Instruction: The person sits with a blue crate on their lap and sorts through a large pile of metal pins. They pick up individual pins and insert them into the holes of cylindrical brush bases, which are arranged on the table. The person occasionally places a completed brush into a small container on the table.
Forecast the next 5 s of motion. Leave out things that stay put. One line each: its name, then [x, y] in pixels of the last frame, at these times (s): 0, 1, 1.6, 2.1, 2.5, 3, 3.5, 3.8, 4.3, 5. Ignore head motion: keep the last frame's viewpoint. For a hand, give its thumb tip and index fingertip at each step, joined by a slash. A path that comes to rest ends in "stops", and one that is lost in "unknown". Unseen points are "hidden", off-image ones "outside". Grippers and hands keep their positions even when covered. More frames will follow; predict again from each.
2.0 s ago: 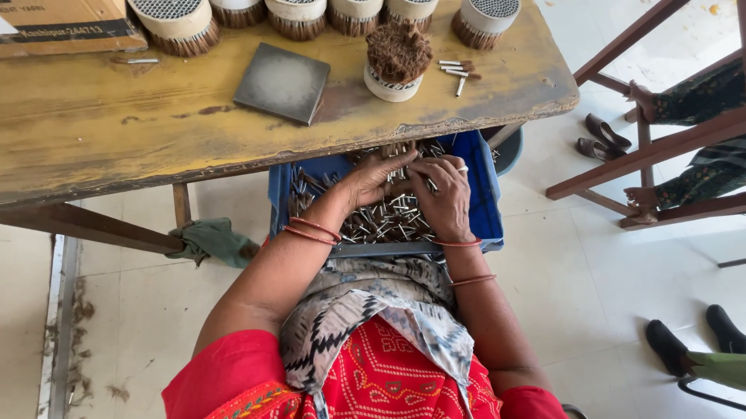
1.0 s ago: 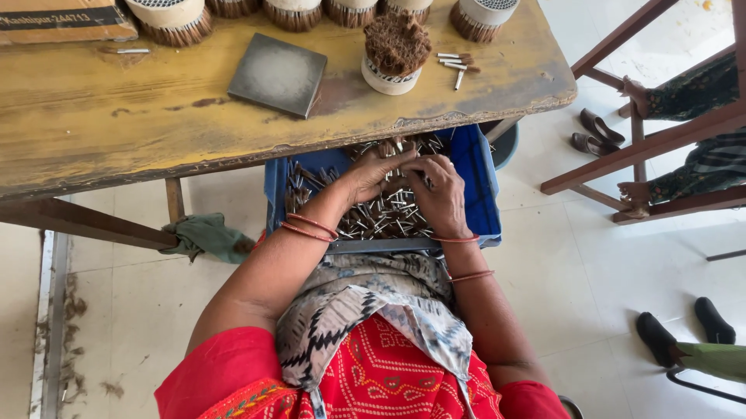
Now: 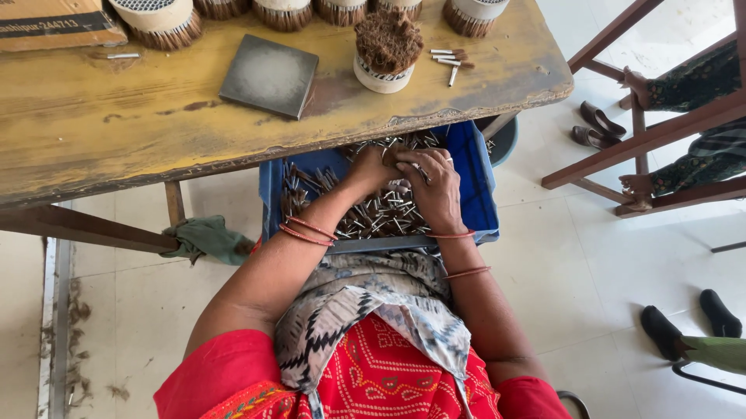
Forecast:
left hand: [408, 173]/[410, 161] [415, 163]/[420, 155] [403, 153]/[406, 142] [402, 151]/[403, 144] [409, 185]/[412, 159] [396, 141]/[406, 140] [415, 166]/[418, 152] [407, 178]/[414, 162] [405, 159]/[406, 152] [413, 187]/[417, 164]
right hand: [402, 166]/[401, 152] [419, 157]/[414, 145] [412, 162]/[411, 155] [403, 172]/[408, 158] [384, 196]/[389, 143] [384, 185]/[377, 174] [403, 162]/[416, 138] [387, 188]/[389, 141] [407, 170]/[402, 156] [383, 199]/[388, 145]

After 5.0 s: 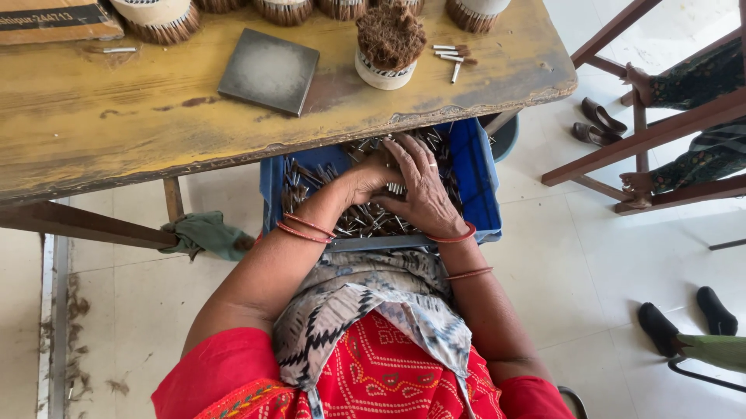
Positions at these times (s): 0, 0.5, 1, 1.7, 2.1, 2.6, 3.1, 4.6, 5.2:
white ring holder filled with brown bristle tufts: [388, 49] [388, 49] [388, 49] [388, 49] [388, 49] [388, 49] [388, 49] [385, 14] [387, 15]
bunch of metal pins with brown bristles: [390, 163] hidden hidden hidden hidden hidden hidden outside outside
left hand: [412, 183]/[416, 160] [413, 189]/[416, 171] [405, 181]/[409, 167] [350, 188]/[357, 180] [361, 218]/[368, 214] [372, 234]/[383, 237] [376, 238]/[377, 235] outside outside
right hand: [381, 196]/[387, 141] [387, 195]/[382, 139] [383, 177]/[397, 124] [399, 173]/[395, 162] [398, 191]/[395, 187] [404, 213]/[401, 206] [408, 222]/[404, 203] [387, 30]/[379, 13] outside

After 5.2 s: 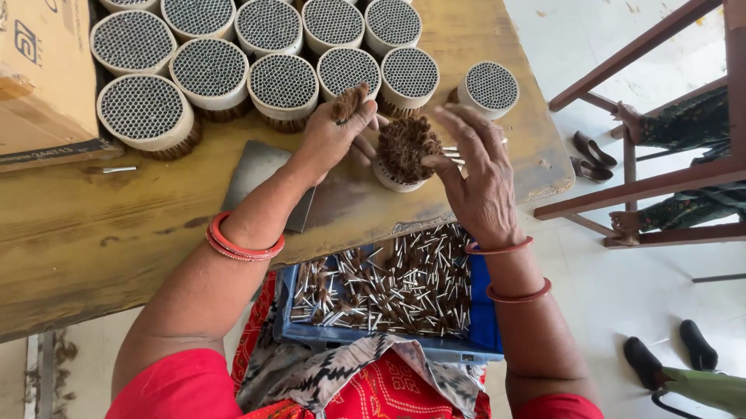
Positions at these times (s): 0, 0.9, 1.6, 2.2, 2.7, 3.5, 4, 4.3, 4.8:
white ring holder filled with brown bristle tufts: [406, 154] [412, 163] [427, 171] [425, 175] [418, 185] [414, 174] [427, 170] [426, 165] [421, 158]
left hand: [371, 102]/[374, 120] [428, 207]/[419, 116] [427, 216]/[431, 118] [432, 220]/[432, 121] [433, 228]/[418, 118] [427, 214]/[406, 108] [453, 184]/[447, 165] [440, 135]/[443, 136] [406, 115]/[423, 118]
right hand: [416, 164]/[428, 120] [448, 180]/[440, 170] [442, 209]/[424, 193] [435, 198]/[427, 192] [396, 229]/[431, 128] [407, 209]/[428, 130] [485, 173]/[481, 152] [491, 174]/[487, 155] [447, 194]/[455, 177]

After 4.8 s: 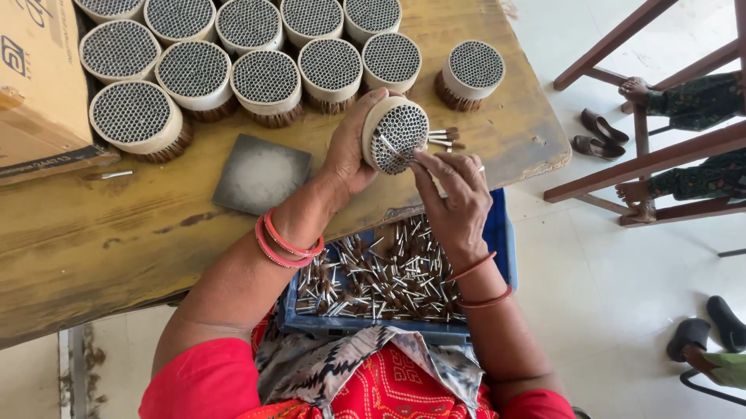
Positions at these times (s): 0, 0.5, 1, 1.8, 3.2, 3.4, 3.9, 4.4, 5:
white ring holder filled with brown bristle tufts: [395, 135] [398, 135] [394, 143] [399, 154] [405, 141] [407, 146] [399, 145] [403, 130] [406, 145]
left hand: [376, 92]/[394, 95] [401, 102]/[407, 99] [419, 129]/[410, 125] [429, 150]/[429, 138] [410, 188]/[402, 77] [418, 188]/[407, 83] [415, 175]/[391, 71] [415, 170]/[365, 68] [409, 193]/[388, 76]
right hand: [418, 166]/[422, 147] [467, 151]/[468, 144] [448, 162]/[443, 122] [439, 152]/[442, 142] [427, 170]/[414, 163] [425, 174]/[413, 163] [383, 193]/[403, 104] [420, 160]/[466, 77] [403, 134]/[407, 117]

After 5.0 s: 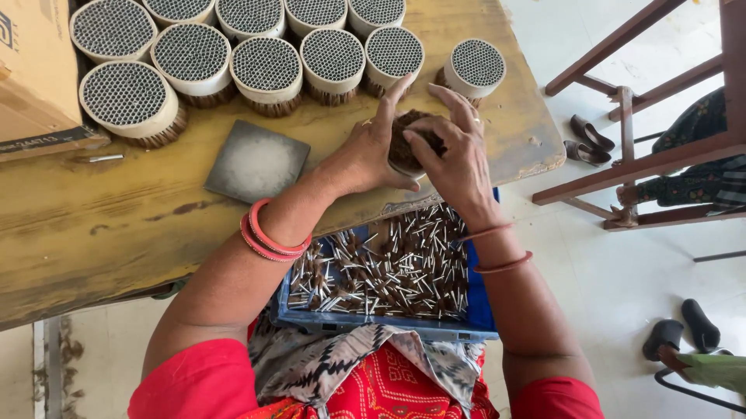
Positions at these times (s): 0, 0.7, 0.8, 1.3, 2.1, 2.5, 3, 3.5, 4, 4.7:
left hand: [419, 191]/[405, 73] [430, 163]/[433, 156] [430, 171]/[439, 152] [429, 183]/[421, 89] [425, 174]/[412, 75] [419, 185]/[410, 75] [406, 280]/[398, 277] [347, 254]/[328, 222] [403, 235]/[398, 214] [405, 232]/[382, 189]
right hand: [418, 131]/[423, 115] [436, 152]/[438, 135] [436, 153]/[438, 141] [451, 163]/[457, 158] [403, 180]/[431, 104] [422, 165]/[436, 96] [436, 301]/[425, 300] [425, 291]/[418, 277] [419, 298]/[415, 286] [407, 325]/[405, 319]

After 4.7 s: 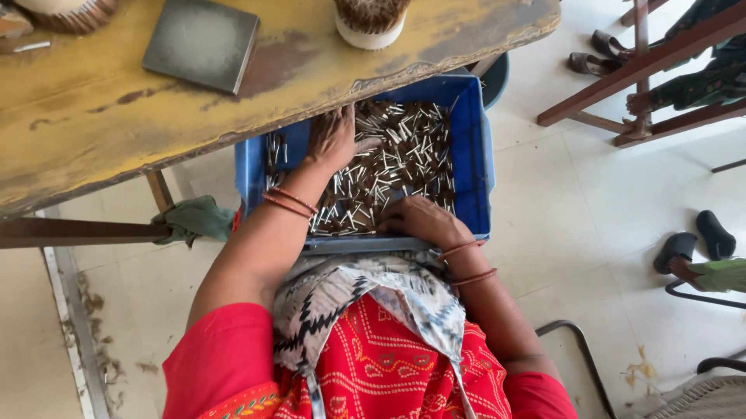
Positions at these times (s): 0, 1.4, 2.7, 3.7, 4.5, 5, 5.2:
small handful of bristled metal pins: hidden [367, 127] [431, 199] [426, 195] [377, 147] [384, 118] [384, 138]
left hand: [379, 143]/[351, 97] [383, 135]/[383, 130] [442, 210]/[468, 174] [432, 202]/[458, 167] [396, 168]/[397, 161] [395, 122]/[392, 130] [398, 161]/[399, 137]
right hand: [383, 230]/[382, 227] [389, 131]/[391, 122] [382, 142]/[377, 135] [393, 149]/[388, 139] [400, 156]/[388, 143] [404, 144]/[404, 130] [391, 158]/[393, 129]

